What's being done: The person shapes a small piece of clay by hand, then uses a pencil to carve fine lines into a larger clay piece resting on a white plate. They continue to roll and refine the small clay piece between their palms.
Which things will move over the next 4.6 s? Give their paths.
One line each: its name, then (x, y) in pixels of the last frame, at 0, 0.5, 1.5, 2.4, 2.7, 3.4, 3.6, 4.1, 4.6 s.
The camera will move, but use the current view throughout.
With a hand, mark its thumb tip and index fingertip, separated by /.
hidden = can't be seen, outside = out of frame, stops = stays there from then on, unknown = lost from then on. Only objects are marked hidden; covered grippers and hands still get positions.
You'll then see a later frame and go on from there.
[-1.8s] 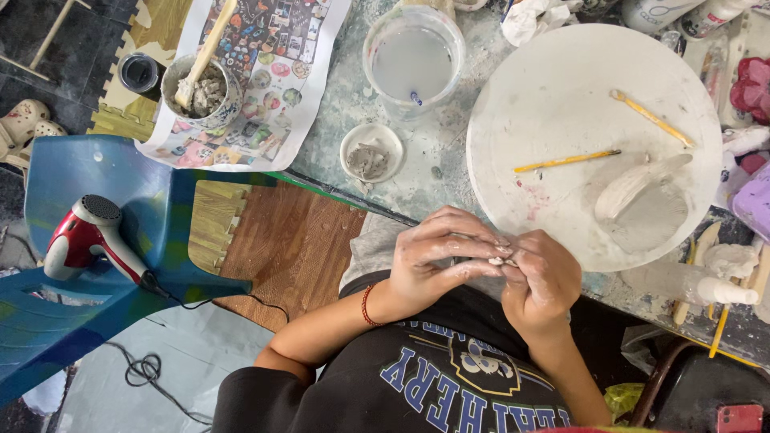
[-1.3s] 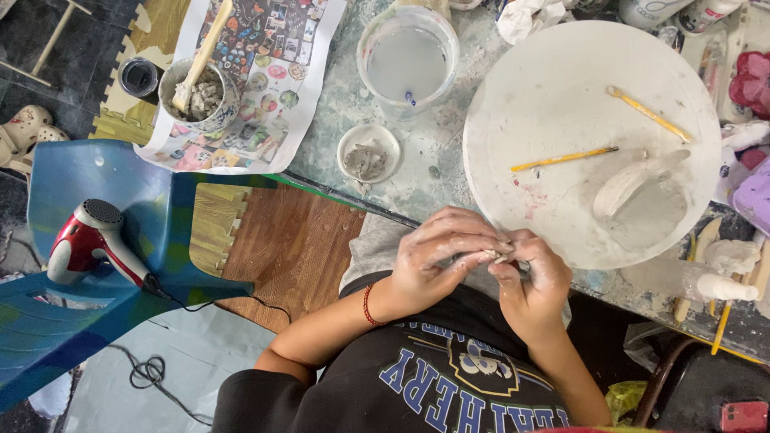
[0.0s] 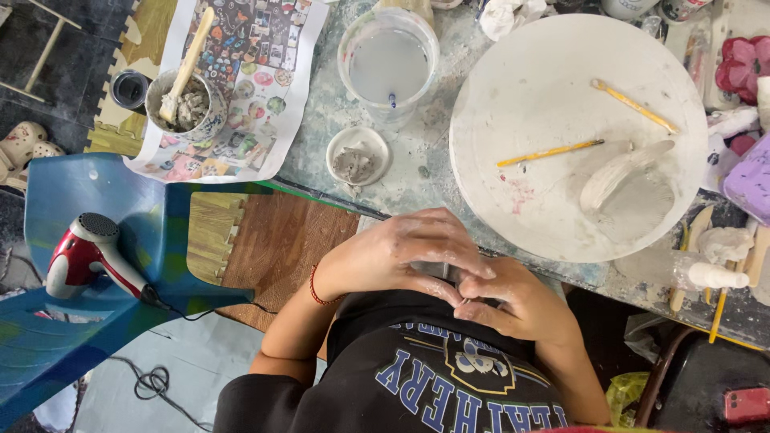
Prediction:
small piece of clay: (464, 298) (485, 260) (496, 254) (513, 244) (506, 255) hidden hidden hidden hidden
left hand: (450, 309)/(482, 273) (468, 276)/(481, 256) (481, 276)/(492, 250) (476, 266)/(505, 246) (492, 272)/(509, 240) (477, 256)/(502, 236) (496, 259)/(503, 239) (483, 257)/(504, 239) (461, 163)/(554, 143)
right hand: (458, 321)/(466, 307) (482, 267)/(491, 267) (497, 261)/(493, 259) (514, 245)/(507, 239) (517, 251)/(498, 254) (504, 266)/(490, 240) (512, 263)/(492, 235) (506, 250)/(491, 244) (471, 246)/(487, 223)

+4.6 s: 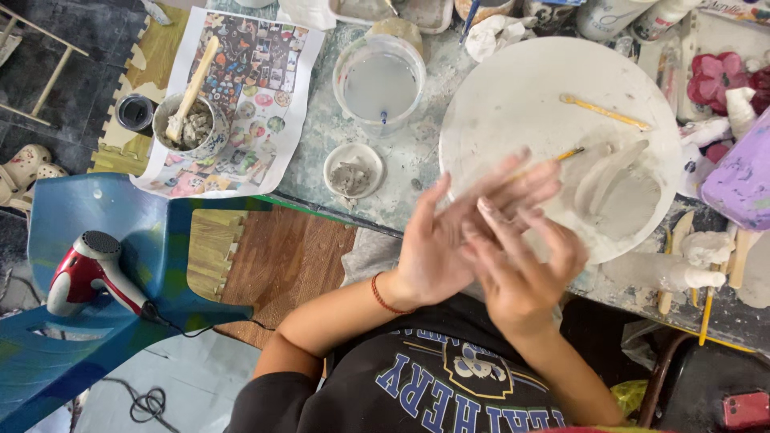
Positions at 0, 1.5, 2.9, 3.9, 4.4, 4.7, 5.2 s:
left hand: (443, 172)/(529, 154) (440, 173)/(515, 151) (483, 227)/(512, 176) (503, 284)/(522, 257) (513, 267)/(529, 254) (524, 290)/(541, 266) (507, 269)/(527, 253)
right hand: (458, 249)/(473, 228) (458, 306)/(469, 300) (536, 277)/(524, 257) (519, 270)/(505, 257) (519, 274)/(517, 257) (525, 280)/(528, 271) (545, 279)/(514, 251)

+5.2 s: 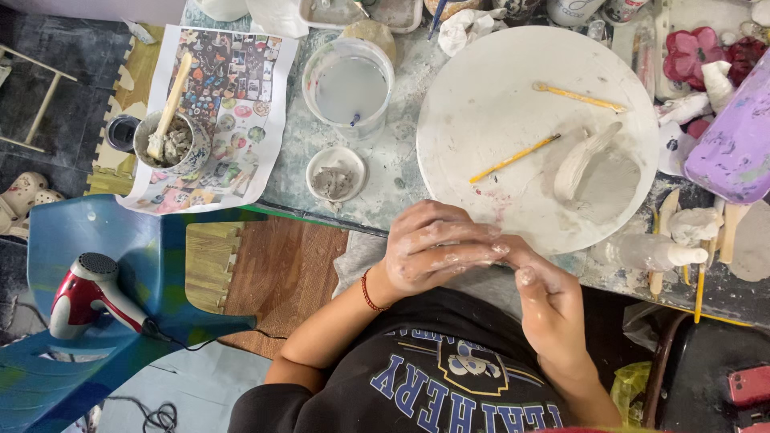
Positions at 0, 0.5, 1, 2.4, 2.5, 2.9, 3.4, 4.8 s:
small piece of clay: hidden hidden hidden (452, 231) (458, 236) hidden hidden (523, 288)
left hand: (483, 264)/(498, 247) (493, 271)/(517, 244) (421, 199)/(505, 164) (411, 161)/(485, 129) (427, 168)/(508, 145) (415, 171)/(487, 141) (404, 171)/(490, 136) (513, 301)/(523, 276)
right hand: (523, 272)/(493, 246) (506, 262)/(507, 246) (501, 251)/(506, 237) (427, 349)/(437, 253) (435, 338)/(436, 256) (449, 284)/(443, 237) (452, 284)/(453, 237) (519, 288)/(532, 284)

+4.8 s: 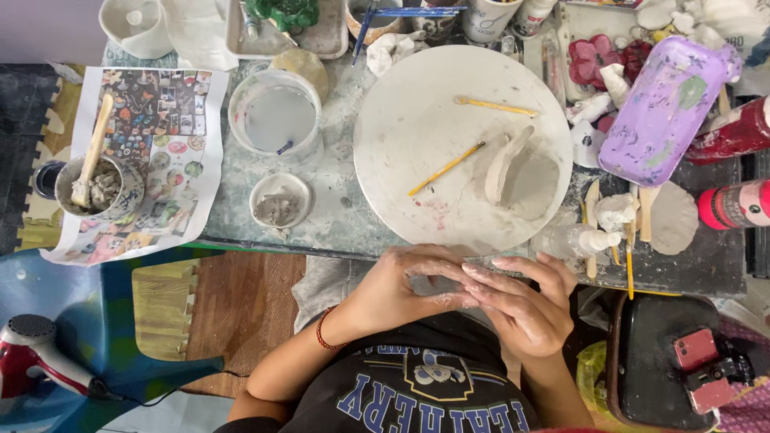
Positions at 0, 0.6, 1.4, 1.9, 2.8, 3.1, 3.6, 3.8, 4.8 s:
small piece of clay: (469, 292) (424, 254) (411, 225) (426, 236) (449, 250) (453, 259) (459, 278) (461, 287) (465, 304)
yellow sculpting tool: (496, 106) (496, 106) (436, 115) (457, 164) (495, 252) (497, 240) (499, 259) (498, 259) (502, 311)
left hand: (461, 306)/(467, 281) (424, 265)/(429, 251) (400, 235)/(414, 225) (415, 242)/(433, 233) (435, 258)/(448, 246) (440, 263)/(454, 253) (449, 282)/(459, 272) (451, 290)/(461, 279) (460, 307)/(472, 297)
right hand: (467, 292)/(477, 288) (481, 164)/(483, 154) (442, 133)/(452, 109) (472, 247)/(472, 234) (462, 276)/(493, 242) (462, 264)/(497, 225) (464, 280)/(491, 247) (468, 290)/(487, 251) (472, 311)/(485, 289)

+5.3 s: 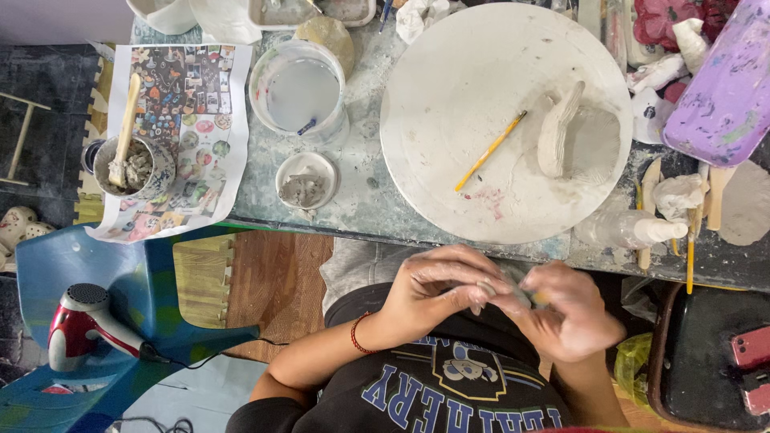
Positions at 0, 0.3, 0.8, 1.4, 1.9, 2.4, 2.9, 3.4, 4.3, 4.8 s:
small piece of clay: (487, 290) (486, 267) (499, 281) (487, 254) (497, 275) (499, 262) (503, 262) (503, 261) (493, 254) (441, 230)
yellow sculpting tool: (540, 298) (576, 279) (562, 262) (614, 284) (563, 285) (593, 299) (578, 294) (575, 269) (604, 270) (552, 308)
large curved clay sculpture: (576, 136) (576, 136) (576, 136) (576, 136) (576, 136) (576, 136) (576, 136) (576, 136) (576, 136) (531, 186)
left hand: (480, 294)/(496, 287) (480, 272)/(499, 269) (484, 281)/(502, 276) (477, 259)/(491, 250) (485, 283)/(504, 269) (485, 263)/(510, 260) (485, 261)/(511, 260) (474, 252)/(508, 254) (471, 253)/(500, 251) (426, 239)/(444, 225)
right hand: (500, 295)/(525, 276) (529, 306)/(550, 289) (497, 287)/(507, 266) (588, 280)/(556, 279) (551, 279)/(561, 276) (580, 290)/(602, 286) (554, 289)/(581, 280) (554, 260)/(576, 258) (590, 254)/(605, 253) (531, 290)/(551, 284)

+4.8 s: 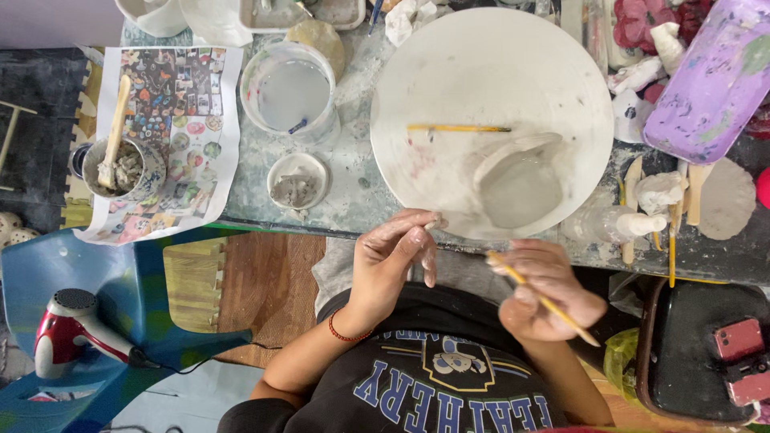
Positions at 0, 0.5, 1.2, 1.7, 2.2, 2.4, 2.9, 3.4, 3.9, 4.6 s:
yellow sculpting tool: (543, 300) (567, 229) (549, 243) (530, 247) (530, 245) (521, 246) (518, 243) (531, 228) (508, 190) (516, 171)
large curved clay sculpture: (520, 180) (485, 185) (460, 159) (444, 149) (444, 146) (442, 143) (443, 141) (443, 142) stops
left hand: (418, 235)/(436, 221) (434, 242)/(435, 217) (469, 210)/(472, 182) (461, 190)/(463, 159) (462, 189)/(459, 163) (460, 184)/(451, 163) (466, 184)/(461, 157) (462, 190)/(444, 151) (464, 194)/(424, 125) (457, 187)/(413, 115)
right hand: (522, 282)/(541, 276) (559, 235)/(577, 218) (543, 248)/(557, 225) (524, 255)/(535, 232) (525, 253)/(535, 231) (518, 254)/(525, 233) (516, 249)/(531, 239) (526, 232)/(546, 223) (521, 202)/(517, 188) (529, 184)/(520, 167)

